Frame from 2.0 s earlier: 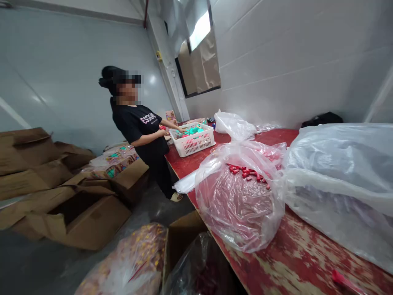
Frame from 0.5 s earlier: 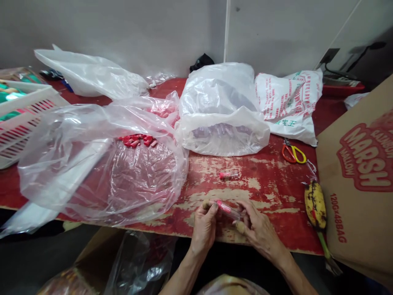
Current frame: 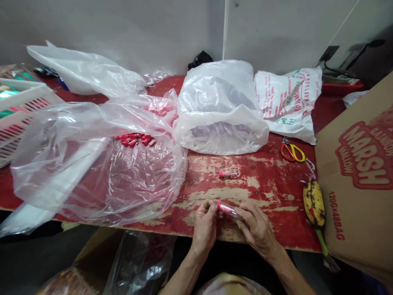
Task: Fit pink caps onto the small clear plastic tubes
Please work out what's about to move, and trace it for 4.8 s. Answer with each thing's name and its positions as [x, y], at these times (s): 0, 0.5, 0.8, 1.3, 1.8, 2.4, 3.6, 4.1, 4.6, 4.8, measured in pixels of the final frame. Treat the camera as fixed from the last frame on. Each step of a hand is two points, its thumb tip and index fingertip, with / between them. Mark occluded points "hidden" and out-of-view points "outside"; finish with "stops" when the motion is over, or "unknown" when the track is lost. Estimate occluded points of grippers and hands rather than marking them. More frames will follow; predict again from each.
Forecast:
left hand: [218, 202]/[215, 206] [224, 208]/[223, 200] [224, 208]/[222, 201] [226, 210]/[223, 200] [224, 211]/[222, 203] [227, 211]/[223, 204] [223, 207]/[221, 202] stops
right hand: [243, 217]/[234, 211] [242, 215]/[238, 208] [241, 212]/[238, 211] [240, 211]/[244, 223] [242, 208]/[242, 222] [243, 212]/[240, 203] [242, 213]/[237, 206] [246, 207]/[245, 219] [241, 214]/[237, 206] [246, 206]/[245, 217]

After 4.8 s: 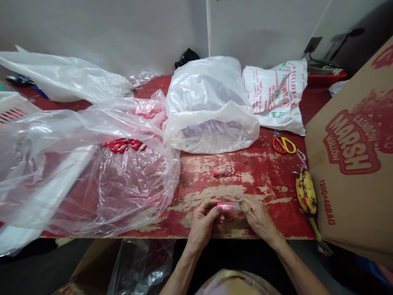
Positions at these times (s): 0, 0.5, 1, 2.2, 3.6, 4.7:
right hand: [241, 202]/[241, 213] [237, 210]/[233, 200] [238, 207]/[237, 213] [238, 204]/[237, 213] [238, 205]/[240, 216] [237, 208]/[237, 212]

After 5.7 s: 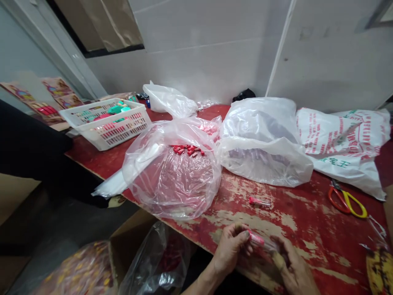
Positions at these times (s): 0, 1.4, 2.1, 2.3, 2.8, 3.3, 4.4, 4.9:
left hand: [251, 232]/[250, 234] [251, 231]/[250, 234] [251, 231]/[250, 231] [254, 234]/[251, 231] [257, 238]/[253, 232] [255, 238]/[253, 236] [254, 234]/[252, 230] [253, 233]/[251, 227]
right hand: [272, 250]/[268, 241] [271, 252]/[267, 240] [270, 244]/[266, 240] [275, 240]/[271, 252] [277, 243]/[273, 248] [278, 241]/[279, 260] [278, 251]/[271, 239] [280, 244]/[273, 250]

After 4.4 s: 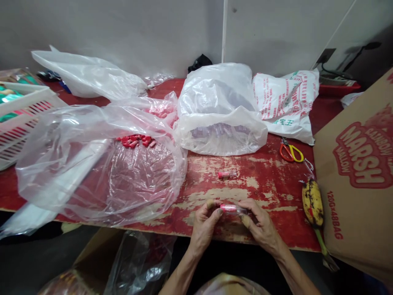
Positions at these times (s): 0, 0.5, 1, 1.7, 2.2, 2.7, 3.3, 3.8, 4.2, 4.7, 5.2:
clear plastic tube with pink cap: [233, 209] [233, 208] [232, 205] [239, 208] [240, 206] [240, 206] [241, 206] [238, 202] stops
left hand: [222, 209]/[221, 205] [221, 208]/[219, 203] [221, 207]/[219, 200] [230, 210]/[228, 203] [231, 205]/[229, 200] [231, 202]/[229, 201] [231, 204]/[230, 200] [228, 198]/[225, 198] [228, 201]/[226, 195] [229, 202]/[228, 197] [228, 205]/[228, 200]
right hand: [243, 215]/[237, 207] [244, 209]/[240, 214] [245, 212]/[239, 204] [250, 209]/[250, 220] [250, 207]/[251, 218] [250, 206]/[249, 214] [250, 205]/[250, 212] [250, 209]/[246, 201] [249, 204]/[245, 194] [247, 204]/[245, 205] [249, 202]/[246, 209]

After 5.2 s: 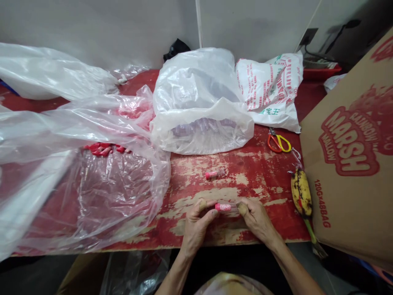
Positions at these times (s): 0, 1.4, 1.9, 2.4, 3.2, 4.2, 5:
left hand: [216, 210]/[216, 204] [217, 210]/[214, 205] [214, 212]/[212, 204] [214, 210]/[213, 208] [210, 206]/[209, 211] [208, 210]/[209, 213] [208, 210]/[209, 213]
right hand: [238, 205]/[236, 211] [238, 211]/[234, 205] [238, 205]/[236, 206] [237, 212]/[233, 206] [236, 216]/[227, 209] [236, 208]/[235, 216] [234, 209]/[234, 218]

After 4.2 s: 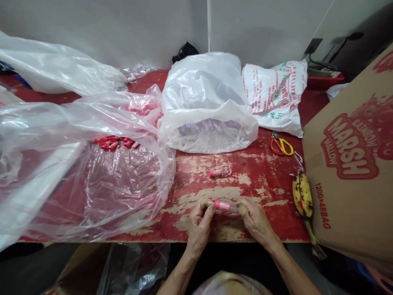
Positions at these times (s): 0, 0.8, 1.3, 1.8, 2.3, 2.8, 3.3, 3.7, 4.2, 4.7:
clear plastic tube with pink cap: [226, 206] [227, 208] [226, 206] [228, 204] [223, 217] [217, 236] [219, 229] [216, 238] [228, 194] [226, 187]
left hand: [213, 206]/[213, 209] [212, 206]/[213, 209] [211, 206]/[213, 209] [208, 203]/[213, 206] [200, 195]/[213, 198] [205, 194]/[227, 210] [199, 190]/[226, 203] [196, 190]/[217, 199] [198, 188]/[199, 190] [197, 188]/[197, 187]
right hand: [239, 205]/[238, 213] [237, 206]/[237, 215] [234, 210]/[232, 209] [237, 210]/[233, 203] [233, 222]/[226, 214] [219, 240]/[213, 235] [223, 230]/[216, 226] [218, 243]/[213, 235] [231, 196]/[226, 190] [222, 175]/[217, 172]

